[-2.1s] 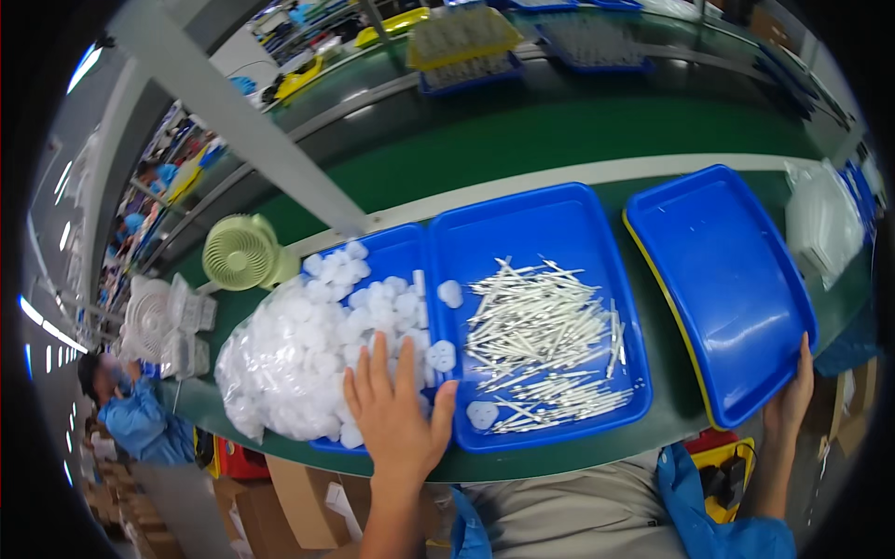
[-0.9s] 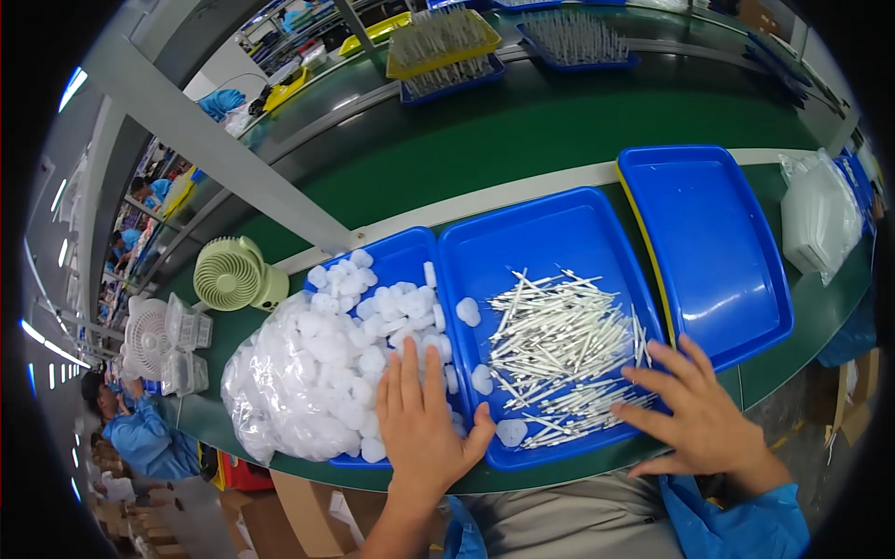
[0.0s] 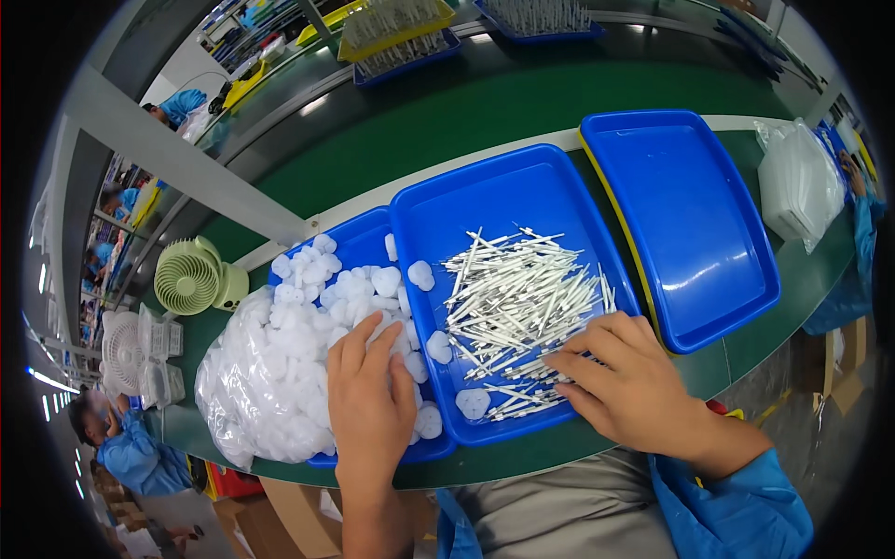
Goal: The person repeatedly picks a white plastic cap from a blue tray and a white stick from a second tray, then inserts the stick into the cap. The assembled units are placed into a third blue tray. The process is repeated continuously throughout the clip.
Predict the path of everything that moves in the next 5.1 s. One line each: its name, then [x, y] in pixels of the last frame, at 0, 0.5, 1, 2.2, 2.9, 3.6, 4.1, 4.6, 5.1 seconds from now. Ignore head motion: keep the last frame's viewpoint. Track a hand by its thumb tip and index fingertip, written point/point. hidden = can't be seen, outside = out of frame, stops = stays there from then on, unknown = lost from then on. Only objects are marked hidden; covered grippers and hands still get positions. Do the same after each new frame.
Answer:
white plastic cap: hidden hidden [472, 383] [490, 394] [490, 397] [488, 395] [442, 377] [455, 372] [479, 381]
thin white stick: hidden hidden [522, 395] [511, 399] hidden hidden [470, 412] [466, 412] [490, 425]
thin white stick: hidden hidden hidden hidden hidden hidden hidden [527, 363] [509, 386]
left hand: [394, 362]/[394, 329] [392, 362]/[391, 342] [447, 390]/[459, 372] [493, 409]/[481, 386] [490, 413]/[478, 394] [485, 413]/[480, 386] [431, 391]/[423, 372] [446, 388]/[432, 351] [469, 397]/[461, 366]
right hand: [565, 394]/[556, 364] [559, 382]/[558, 370] [516, 410]/[512, 384] [512, 416]/[514, 398] [510, 418]/[511, 396] [512, 422]/[511, 396] [539, 384]/[539, 369] [541, 375]/[539, 359] [503, 399]/[511, 380]

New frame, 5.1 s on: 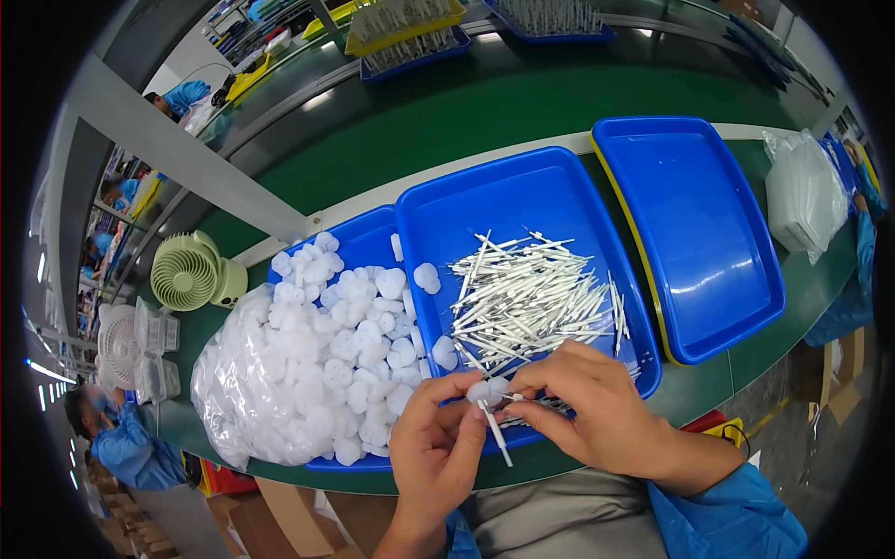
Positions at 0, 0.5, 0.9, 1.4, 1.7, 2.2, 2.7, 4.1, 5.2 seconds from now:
white plastic cap: [488, 391] [490, 390] [492, 391] [491, 395] [491, 397] [494, 398] [494, 397] [510, 408] [469, 381]
thin white stick: [498, 436] [515, 429] [513, 430] [516, 424] [516, 433] [518, 440] [517, 435] hidden [480, 429]
thin white stick: [520, 398] [524, 399] [523, 398] [518, 400] [515, 405] [513, 402] [513, 400] hidden [487, 426]
left hand: [477, 408]/[470, 375] [483, 412]/[475, 381] [484, 413]/[478, 385] [486, 417]/[478, 389] [489, 411]/[480, 392] [496, 411]/[487, 395] [492, 409]/[484, 392] [509, 428]/[508, 404] [455, 399]/[449, 370]
right hand: [514, 411]/[523, 392] [515, 412]/[533, 410] [516, 410]/[529, 409] [516, 415]/[520, 404] [513, 420]/[519, 410] [520, 416]/[534, 410] [518, 410]/[534, 411] [522, 435]/[522, 414] [563, 379]/[562, 362]

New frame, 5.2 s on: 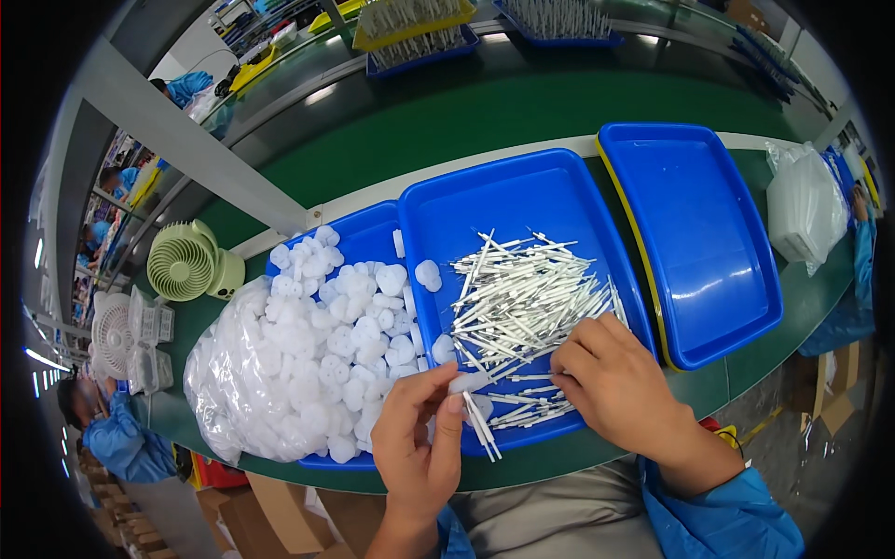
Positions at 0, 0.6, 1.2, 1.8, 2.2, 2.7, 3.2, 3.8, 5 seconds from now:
white plastic cap: [468, 382] [486, 386] [495, 392] [491, 405] [494, 400] [498, 402] [500, 413] [512, 413] [517, 420]
thin white stick: [478, 430] [493, 430] [517, 430] [515, 450] [520, 439] hidden hidden hidden hidden
thin white stick: [485, 428] [505, 434] [522, 425] hidden hidden hidden hidden hidden hidden
thin white stick: [533, 377] [533, 395] [523, 397] [514, 410] [514, 404] hidden hidden hidden hidden
left hand: [453, 399]/[448, 370] [472, 405]/[469, 371] [485, 414]/[482, 390] [493, 418]/[479, 398] [491, 412]/[485, 397] [503, 419]/[487, 403] [506, 428]/[506, 400] [516, 431]/[515, 410] [524, 443]/[498, 430]
right hand: [562, 382]/[561, 365] [523, 410]/[516, 382] [522, 413]/[526, 400] [519, 430]/[520, 413] [518, 414]/[523, 406] [521, 419]/[520, 397] [525, 433]/[519, 408] [530, 434]/[528, 411] [541, 426]/[535, 410]

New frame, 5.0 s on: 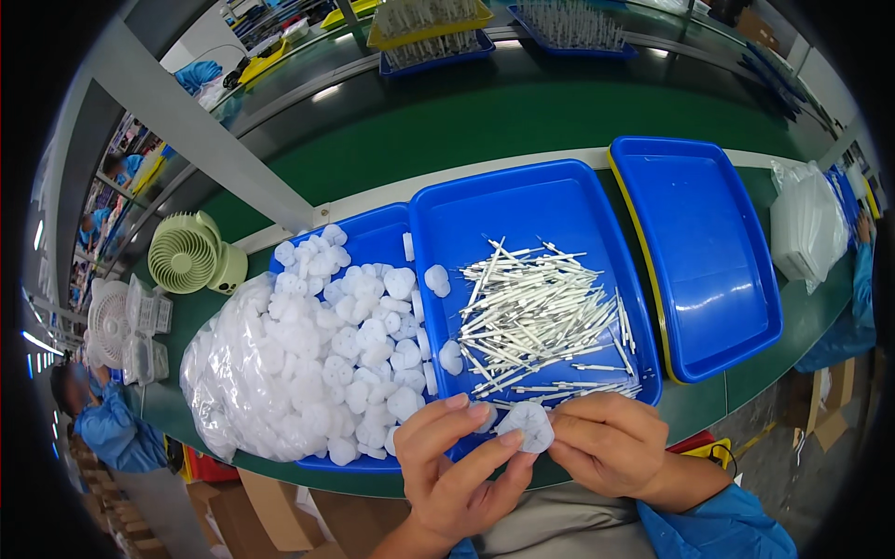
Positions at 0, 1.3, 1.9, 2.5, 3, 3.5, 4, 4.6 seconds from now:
white plastic cap: [526, 428] [526, 423] [521, 411] [704, 168] [712, 163] stops
thin white stick: hidden hidden [554, 445] [710, 151] [719, 146] stops
thin white stick: hidden hidden [570, 440] [716, 155] [724, 150] stops
white plastic cap: hidden hidden hidden hidden [415, 402] [459, 364] [462, 378] [458, 379]
left hand: [528, 449]/[505, 436] [522, 434]/[521, 415] [513, 414]/[499, 371] [444, 383]/[433, 343] [440, 380]/[432, 356] [446, 393]/[441, 362] [449, 389]/[444, 366] [449, 383]/[442, 366]
right hand: [545, 433]/[542, 418] [546, 435]/[544, 418] [551, 425]/[524, 401] [705, 176]/[715, 161] [599, 349]/[601, 315] [549, 408]/[547, 388] stops

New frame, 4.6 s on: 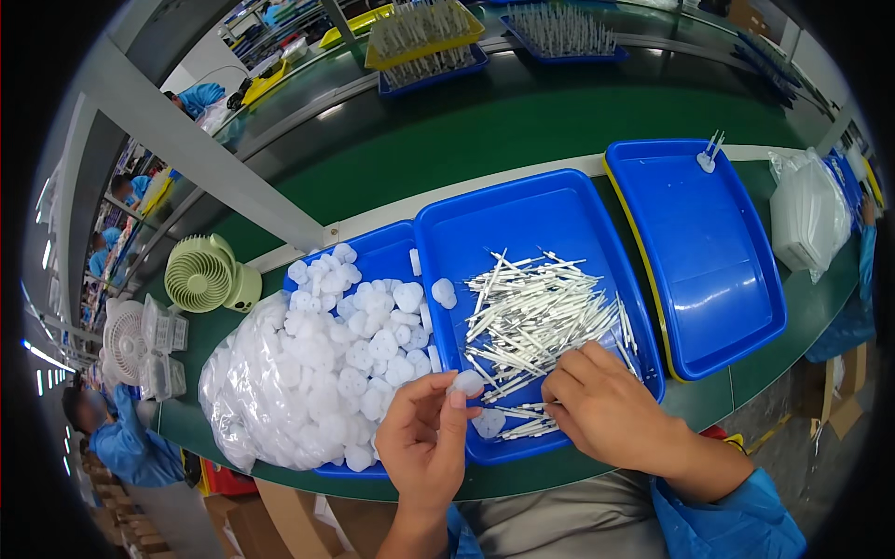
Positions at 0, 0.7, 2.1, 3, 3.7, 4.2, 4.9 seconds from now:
white plastic cap: [466, 386] [495, 396] [505, 407] [503, 409] [525, 444] [530, 444] [524, 428]
left hand: [457, 390]/[451, 374] [487, 403]/[481, 382] [501, 419]/[493, 401] [506, 422]/[495, 402] [536, 462]/[528, 423] [546, 460]/[534, 419] [534, 446]/[520, 421]
right hand: [553, 409]/[554, 395] [544, 424]/[527, 409] [529, 429]/[530, 415] [534, 422]/[534, 410] [543, 440]/[539, 425] [548, 446]/[544, 426] [538, 448]/[540, 429]

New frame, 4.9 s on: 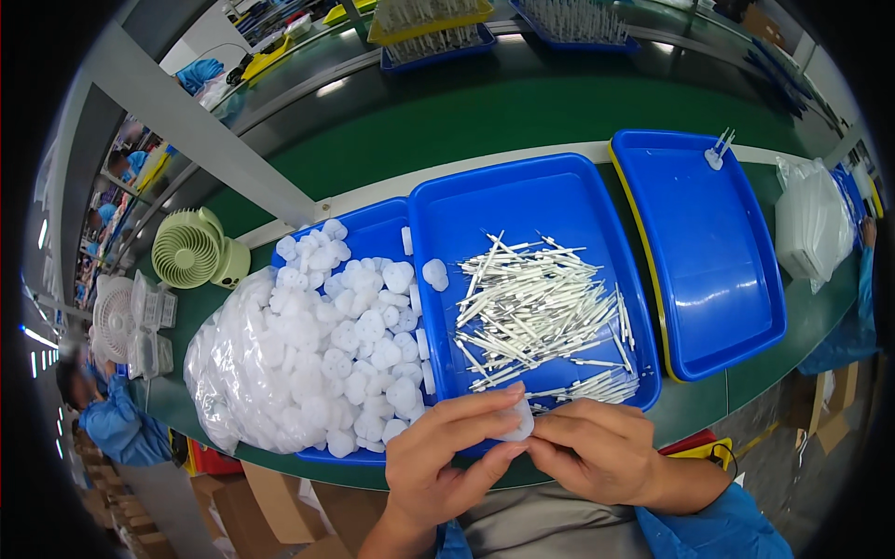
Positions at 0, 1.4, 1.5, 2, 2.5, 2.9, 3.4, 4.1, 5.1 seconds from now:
white plastic cap: [513, 421] [492, 383] [492, 383] [492, 384] [493, 386] [493, 389] [488, 390] [494, 404] [512, 417]
thin white stick: hidden [488, 425] [487, 423] [495, 428] [499, 431] [500, 434] [503, 431] [512, 452] hidden
thin white stick: hidden [538, 392] [532, 397] [526, 401] [526, 406] [531, 401] [525, 403] [518, 411] hidden
left hand: [523, 439]/[509, 413] [474, 396]/[468, 356] [473, 394]/[469, 357] [479, 399]/[473, 366] [480, 404]/[474, 375] [478, 406]/[475, 380] [477, 410]/[473, 385] [494, 416]/[487, 396] [506, 435]/[511, 410]
right hand: [527, 442]/[530, 422] [533, 406]/[533, 383] [530, 410]/[532, 389] [529, 410]/[527, 399] [524, 424]/[525, 405] [529, 417]/[527, 404] [520, 417]/[527, 405] [515, 423]/[524, 415] [531, 435]/[536, 414]

